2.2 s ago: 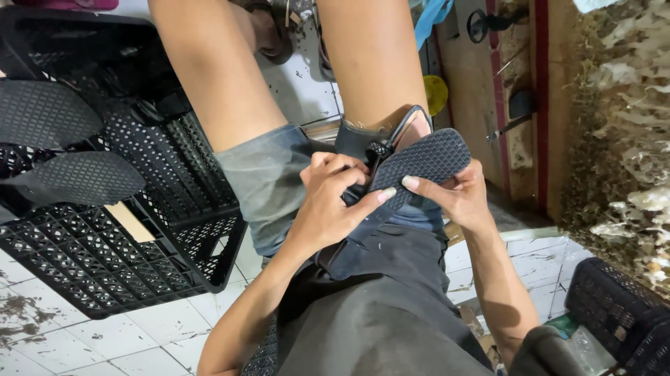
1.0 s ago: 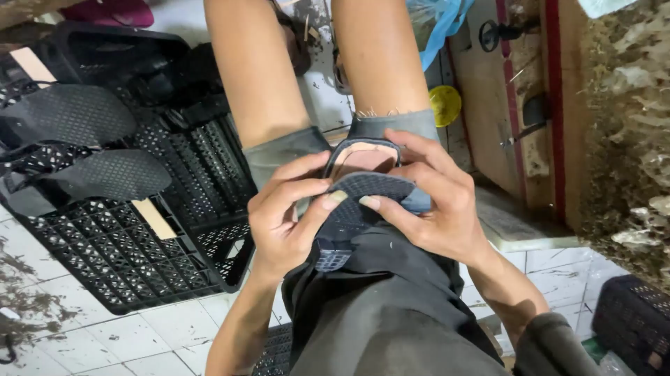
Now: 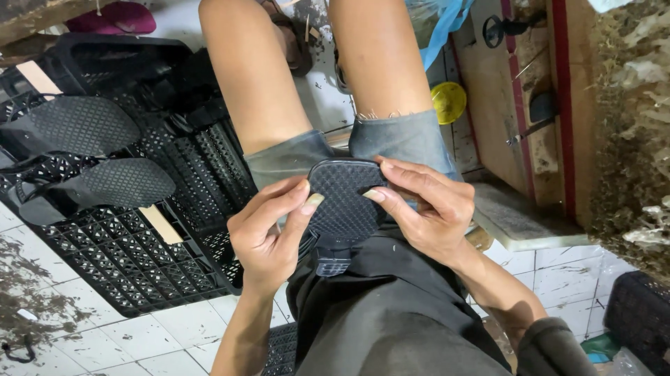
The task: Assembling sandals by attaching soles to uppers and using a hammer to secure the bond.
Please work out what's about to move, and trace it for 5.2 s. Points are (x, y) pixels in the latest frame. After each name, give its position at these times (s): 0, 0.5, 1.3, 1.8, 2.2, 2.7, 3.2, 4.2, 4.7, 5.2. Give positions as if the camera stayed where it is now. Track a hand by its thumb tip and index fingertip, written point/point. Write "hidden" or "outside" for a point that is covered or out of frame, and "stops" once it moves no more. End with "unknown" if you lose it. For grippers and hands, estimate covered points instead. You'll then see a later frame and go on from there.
black strappy heeled sandal: (341, 214) (338, 216) (348, 224) (332, 217) (332, 213) (331, 200) (316, 173) (333, 155) (335, 146) (335, 146)
left hand: (315, 201)/(308, 188) (323, 193)/(311, 180) (339, 206)/(328, 193) (284, 200)/(293, 206) (295, 195)/(298, 186) (315, 199)/(297, 167) (302, 192)/(267, 169) (340, 177)/(315, 155) (336, 166)/(317, 152) (329, 162)/(317, 154)
right hand: (372, 188)/(384, 167) (371, 183)/(382, 168) (359, 181)/(359, 168) (352, 224)/(355, 172) (347, 182)/(351, 171) (364, 145)/(354, 153) (355, 198)/(346, 130) (353, 160)/(347, 165) (349, 153)/(344, 158) (347, 151)/(349, 154)

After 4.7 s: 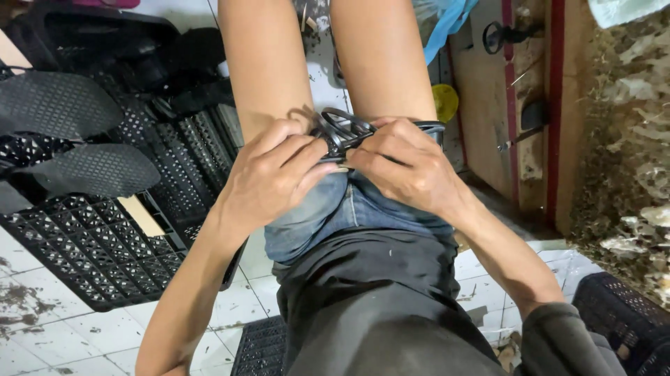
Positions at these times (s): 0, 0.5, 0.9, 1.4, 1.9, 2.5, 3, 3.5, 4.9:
black strappy heeled sandal: (341, 145) (342, 145) (357, 141) (357, 139) (347, 142) (362, 143) (359, 145) (350, 148) (418, 114)
left hand: (341, 166)/(322, 150) (335, 161)/(321, 152) (351, 151)/(351, 137) (357, 148)/(360, 141) (376, 156)/(367, 137) (356, 144)/(370, 139) (378, 152)/(380, 143) (363, 154)/(376, 149) (429, 237)/(366, 179)
right hand: (356, 154)/(351, 158) (355, 151)/(356, 154) (370, 148)/(367, 160) (376, 145)/(375, 151) (376, 127)/(383, 105) (412, 162)/(417, 125) (412, 174)/(421, 139) (402, 173)/(402, 139) (435, 183)/(411, 145)

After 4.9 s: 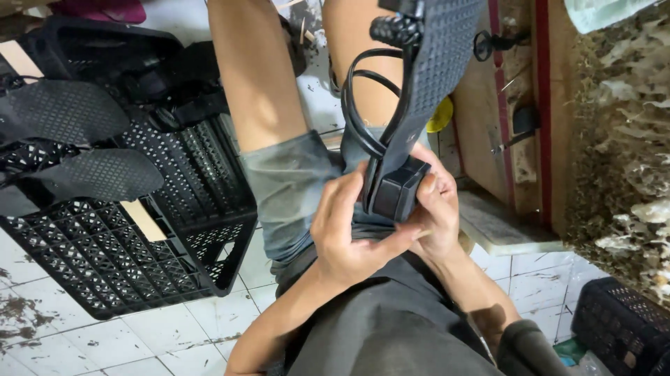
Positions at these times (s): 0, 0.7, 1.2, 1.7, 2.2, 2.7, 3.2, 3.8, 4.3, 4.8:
black strappy heeled sandal: (408, 110) (393, 111) (346, 121) (342, 123) (318, 148) (345, 162) (339, 170) (337, 175) (347, 177) (347, 177)
left hand: (422, 225)/(361, 171) (394, 218)/(369, 185) (346, 188)/(350, 199) (349, 188)/(348, 204) (341, 190)/(338, 183) (352, 200)/(347, 199) (325, 204)/(327, 203) (337, 201)/(339, 189) (343, 205)/(339, 197) (337, 186)/(336, 182)
right hand: (427, 175)/(404, 141) (410, 196)/(410, 155) (388, 202)/(389, 166) (381, 177)/(380, 182) (376, 199)/(388, 191) (382, 190)/(392, 194) (358, 204)/(396, 162) (369, 184)/(382, 174) (379, 166)/(393, 171) (378, 157)/(387, 176)

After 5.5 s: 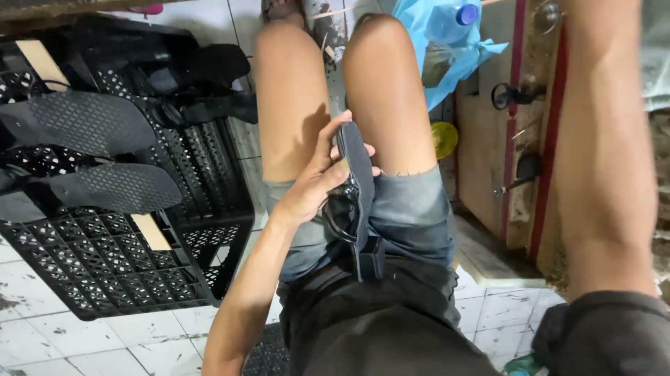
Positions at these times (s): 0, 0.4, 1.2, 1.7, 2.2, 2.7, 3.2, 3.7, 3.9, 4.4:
black strappy heeled sandal: (355, 196) (358, 190) (373, 195) (381, 196) (380, 196) (384, 191) (385, 195) (386, 201) (384, 198) (380, 202)
rusty cobbler's hammer: hidden (530, 60) (474, 184) (483, 201) (472, 208) (482, 201) (476, 224) (489, 221) (476, 223) (493, 205)
left hand: (344, 170)/(344, 118) (356, 181)/(347, 110) (374, 206)/(364, 124) (384, 214)/(369, 129) (384, 207)/(369, 132) (389, 201)/(373, 126) (389, 208)/(370, 132) (385, 212)/(370, 140) (384, 207)/(370, 138) (376, 214)/(363, 137)

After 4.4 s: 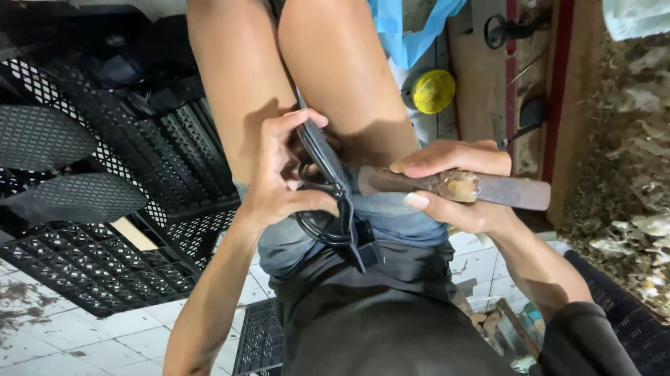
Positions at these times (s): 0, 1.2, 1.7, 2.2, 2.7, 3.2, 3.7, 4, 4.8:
black strappy heeled sandal: (335, 192) (354, 333) (358, 341) (366, 335) (346, 209) (334, 186) (331, 184) (325, 175) (323, 188)
rusty cobbler's hammer: (459, 187) outside (512, 355) (492, 323) (455, 320) (495, 343) (483, 291) (448, 233) (435, 253)
left hand: (331, 207)/(305, 118) outside/(377, 318) (372, 373)/(383, 325) (381, 353)/(397, 306) (429, 310)/(454, 266) (380, 273)/(360, 217) (369, 270)/(358, 228) (362, 252)/(356, 218) (356, 260)/(351, 191)
right hand: (409, 194)/(405, 170) outside/(441, 363) outside/(433, 348) (432, 343)/(420, 321) (413, 304)/(427, 282) (436, 328)/(442, 308) (433, 290)/(438, 268) (403, 250)/(399, 230) (390, 267)/(388, 248)

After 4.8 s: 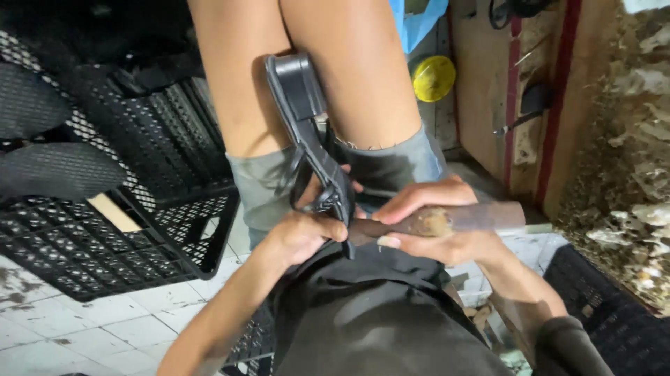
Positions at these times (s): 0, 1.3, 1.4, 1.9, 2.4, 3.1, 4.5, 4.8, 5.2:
black strappy heeled sandal: (316, 157) (310, 132) (312, 132) (316, 126) (320, 123) (330, 162) (321, 149) stops
rusty cobbler's hammer: (434, 222) (411, 140) (426, 156) (403, 245) (407, 229) (386, 274) (434, 172) (414, 159) (416, 170)
left hand: (348, 234)/(346, 163) (337, 185)/(336, 136) (340, 194)/(333, 133) (250, 142)/(297, 121) (290, 148)/(299, 111) (353, 211)/(292, 92) (325, 196)/(297, 90) (338, 197)/(315, 97) (334, 198)/(307, 94)
right hand: (384, 238)/(384, 217) (364, 171)/(358, 153) (378, 184)/(372, 157) (368, 233)/(374, 221) (364, 213)/(386, 197) (350, 259)/(374, 234) (387, 190)/(384, 168) (368, 184)/(366, 170) (363, 183)/(365, 164)

